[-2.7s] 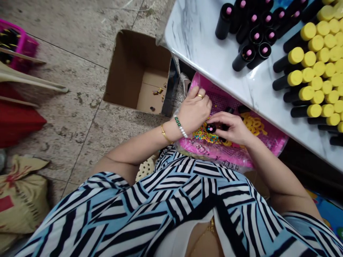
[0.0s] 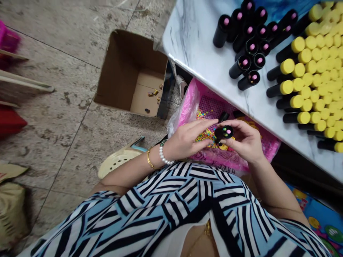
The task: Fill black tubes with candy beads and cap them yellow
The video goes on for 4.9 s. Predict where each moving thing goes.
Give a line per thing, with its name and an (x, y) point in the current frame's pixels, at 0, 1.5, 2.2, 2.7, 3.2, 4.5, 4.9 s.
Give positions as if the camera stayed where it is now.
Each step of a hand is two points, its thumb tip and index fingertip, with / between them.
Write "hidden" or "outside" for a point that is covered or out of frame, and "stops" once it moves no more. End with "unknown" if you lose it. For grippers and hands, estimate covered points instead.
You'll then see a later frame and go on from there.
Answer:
black tube with pink tip: (223, 133) (223, 50) stops
black tube with pink tip: hidden (217, 121) (198, 137) (216, 137) (250, 100) (256, 84) (256, 84)
left hand: (216, 141)/(224, 123) (207, 113)/(196, 86) (190, 125)/(190, 105) unknown
right hand: (226, 139)/(226, 125) (220, 125)/(214, 111) (205, 139)/(199, 135) (221, 141)/(219, 131) (251, 111)/(259, 100) (229, 140)/(221, 135) (221, 139)/(215, 136)

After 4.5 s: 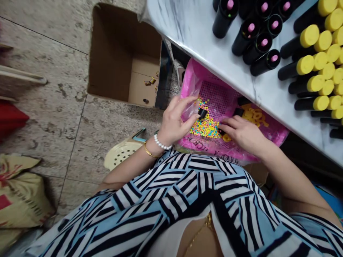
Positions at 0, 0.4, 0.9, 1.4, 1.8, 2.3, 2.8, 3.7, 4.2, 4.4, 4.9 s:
black tube with pink tip: (222, 130) (215, 128) (213, 134) (202, 134) (216, 128) (185, 91) (174, 3) (190, 1) stops
black tube with yellow tip: hidden hidden hidden hidden hidden hidden (218, 115) (214, 125) (211, 131) (210, 132) (207, 136)
left hand: (205, 117)/(202, 100) (205, 117)/(203, 101) (203, 117)/(201, 101) (204, 118)/(202, 103) (211, 129)/(207, 108) (205, 106)/(198, 82) (198, 38)/outside (200, 41)/outside (188, 52)/outside (181, 71)/(170, 34) (203, 139)/(201, 120)
right hand: (231, 131)/(222, 126) (222, 131)/(215, 127) (219, 138)/(214, 129) (209, 136)/(203, 135) (221, 135)/(221, 123) (241, 116)/(248, 111) (232, 117)/(226, 103) (214, 132)/(210, 131) (219, 134)/(211, 129) (209, 133)/(203, 132) (216, 140)/(211, 131)

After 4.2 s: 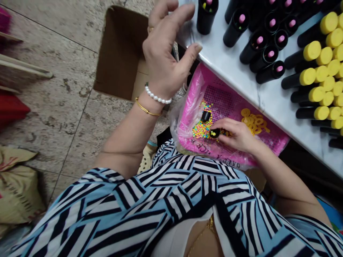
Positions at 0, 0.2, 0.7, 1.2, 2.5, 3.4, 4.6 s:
black tube with yellow tip: (215, 133) (214, 134) (211, 137) (201, 125) (220, 129) (210, 134) (201, 136)
left hand: (202, 58)/(197, 12) (194, 75)/(188, 41) (209, 140)/(208, 121) (212, 134)/(214, 115) (204, 119)/(201, 98) (191, 114)/(194, 97) (191, 114)/(194, 98)
right hand: (223, 137)/(215, 131) (212, 135)/(206, 133) (220, 142)/(216, 133) (221, 138)/(222, 131) (227, 132)/(221, 124) (218, 138)/(211, 131) (207, 141)/(202, 135)

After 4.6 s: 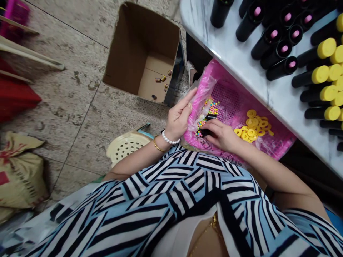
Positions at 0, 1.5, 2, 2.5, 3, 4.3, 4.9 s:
black tube with yellow tip: (205, 132) outside stops
black tube with pink tip: (211, 118) (237, 132) (221, 124) (214, 114) (216, 92) (241, 58) (243, 60)
pink plastic basket: (237, 117) (243, 125) stops
left hand: (199, 108)/(202, 91) (233, 142)/(243, 126) (231, 135)/(234, 120) (227, 126)/(231, 107) (231, 105)/(234, 81) (254, 65)/(274, 26) (249, 64)/(263, 28)
right hand: (212, 136)/(206, 130) (246, 143)/(247, 130) (239, 132)/(239, 129) (221, 118)/(216, 110) (240, 124)/(235, 116) (238, 131)/(235, 124) (231, 131)/(232, 126)

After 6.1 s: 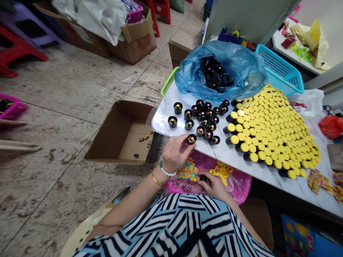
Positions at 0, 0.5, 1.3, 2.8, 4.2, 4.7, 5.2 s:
left hand: (199, 146)/(194, 135) (201, 147)/(195, 136) (199, 147)/(192, 138) (177, 136)/(168, 126) (197, 144)/(191, 131) (188, 164)/(186, 158) unknown
right hand: (205, 181)/(204, 175) (206, 181)/(205, 175) (206, 182)/(205, 175) (204, 181)/(203, 174) (228, 185)/(224, 176) (269, 197)/(270, 191) (276, 202)/(266, 194)

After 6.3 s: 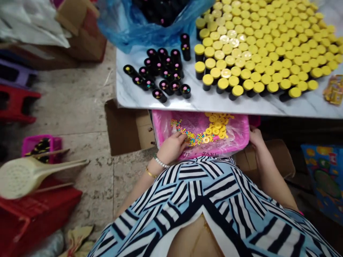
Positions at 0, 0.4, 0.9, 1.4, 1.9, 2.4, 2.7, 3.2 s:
black tube with pink tip: (185, 91) (185, 91) (185, 91) (185, 91) (185, 91) (193, 107) (196, 108) (191, 109)
yellow cap: hidden hidden (202, 139) (192, 129) (187, 107) (197, 105) (194, 104) (190, 104)
left hand: (192, 144)/(193, 140) (195, 137)/(195, 134) (206, 140)/(205, 137) (193, 130)/(198, 133) (189, 110)/(184, 98) (198, 109)/(192, 101) (200, 110)/(197, 101) (192, 106)/(197, 101)
right hand: (246, 127)/(247, 128) (255, 125)/(258, 126) (211, 140)/(205, 134) (195, 128)/(195, 125) (189, 105)/(193, 83) (199, 106)/(199, 105) (196, 103)/(196, 96) (190, 101)/(194, 99)

